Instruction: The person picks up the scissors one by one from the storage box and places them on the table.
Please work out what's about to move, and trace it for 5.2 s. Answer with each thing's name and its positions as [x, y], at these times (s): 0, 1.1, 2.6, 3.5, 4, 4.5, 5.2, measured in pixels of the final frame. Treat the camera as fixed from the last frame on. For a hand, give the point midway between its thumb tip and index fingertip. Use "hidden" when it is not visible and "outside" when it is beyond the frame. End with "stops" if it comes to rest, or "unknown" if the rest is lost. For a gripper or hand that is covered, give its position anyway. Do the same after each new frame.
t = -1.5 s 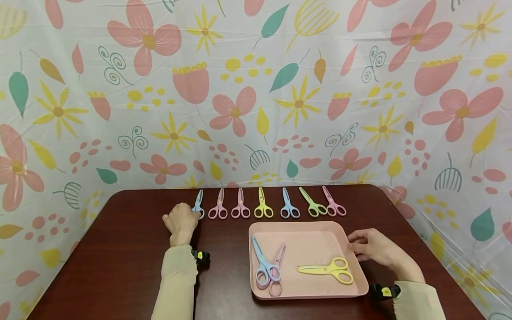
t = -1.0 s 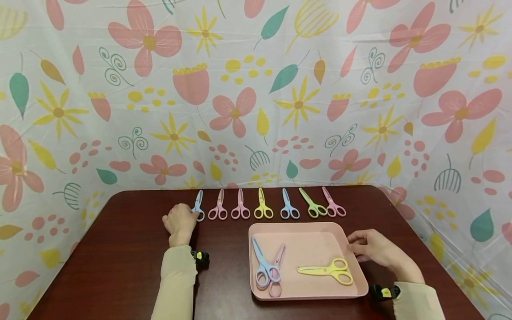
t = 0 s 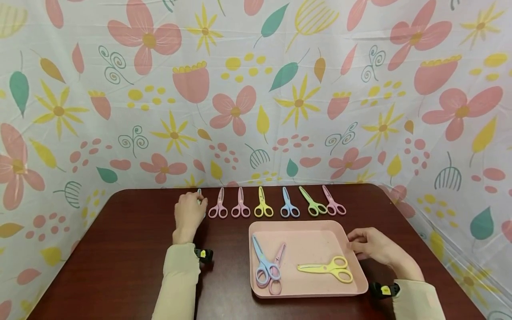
blue scissors: [263, 261] [263, 261] [260, 245] [276, 252] [273, 251] [263, 229] [237, 209]
left hand: [213, 200] [269, 228] [281, 265] [277, 266] [274, 260] [263, 242] [239, 225]

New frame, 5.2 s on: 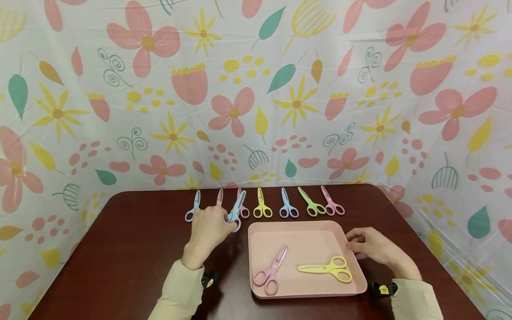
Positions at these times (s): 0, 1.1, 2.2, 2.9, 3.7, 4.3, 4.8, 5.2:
blue scissors: [236, 210] [198, 200] [178, 202] [176, 207] stops
left hand: [238, 226] [206, 212] [185, 215] [178, 219] [178, 218] [182, 219] [187, 209] [209, 208]

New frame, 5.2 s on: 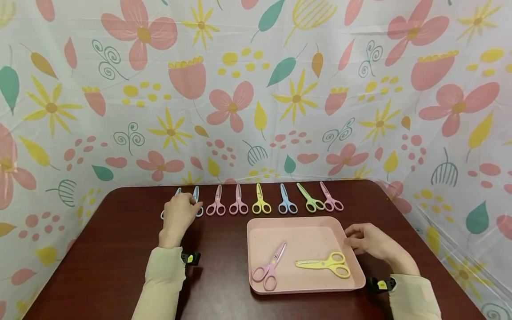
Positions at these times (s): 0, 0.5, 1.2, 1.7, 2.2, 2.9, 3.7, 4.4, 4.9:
pink scissors: [271, 266] [271, 266] [271, 266] [276, 260] [274, 262] [275, 265] [271, 250] [244, 222] [201, 206]
left hand: [208, 204] [239, 220] [276, 264] [278, 276] [275, 278] [273, 275] [268, 259] [244, 238] [204, 223]

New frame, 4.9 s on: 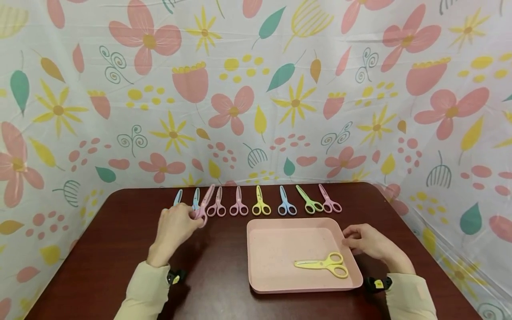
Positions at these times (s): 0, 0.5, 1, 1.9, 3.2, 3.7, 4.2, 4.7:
pink scissors: [202, 206] [176, 201] [158, 203] [155, 207] stops
yellow scissors: [324, 264] [324, 264] [324, 264] [324, 264] [324, 264] [324, 264] [324, 264] [344, 273]
left hand: [205, 224] [183, 213] [165, 215] [159, 218] [227, 209] [289, 245] [328, 265] [352, 262]

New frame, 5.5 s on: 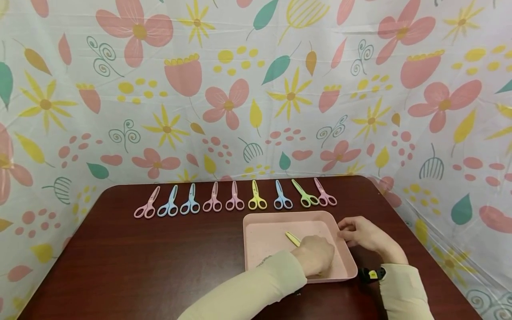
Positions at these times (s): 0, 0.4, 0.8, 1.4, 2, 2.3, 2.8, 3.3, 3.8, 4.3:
yellow scissors: [298, 243] [298, 236] [323, 245] [308, 250] [302, 251] [300, 247] [293, 230] [256, 202] [199, 193] [165, 194]
left hand: [332, 262] [326, 260] [321, 253] [303, 247] [298, 249] [296, 248] [284, 236] [254, 217] [205, 206] [171, 205]

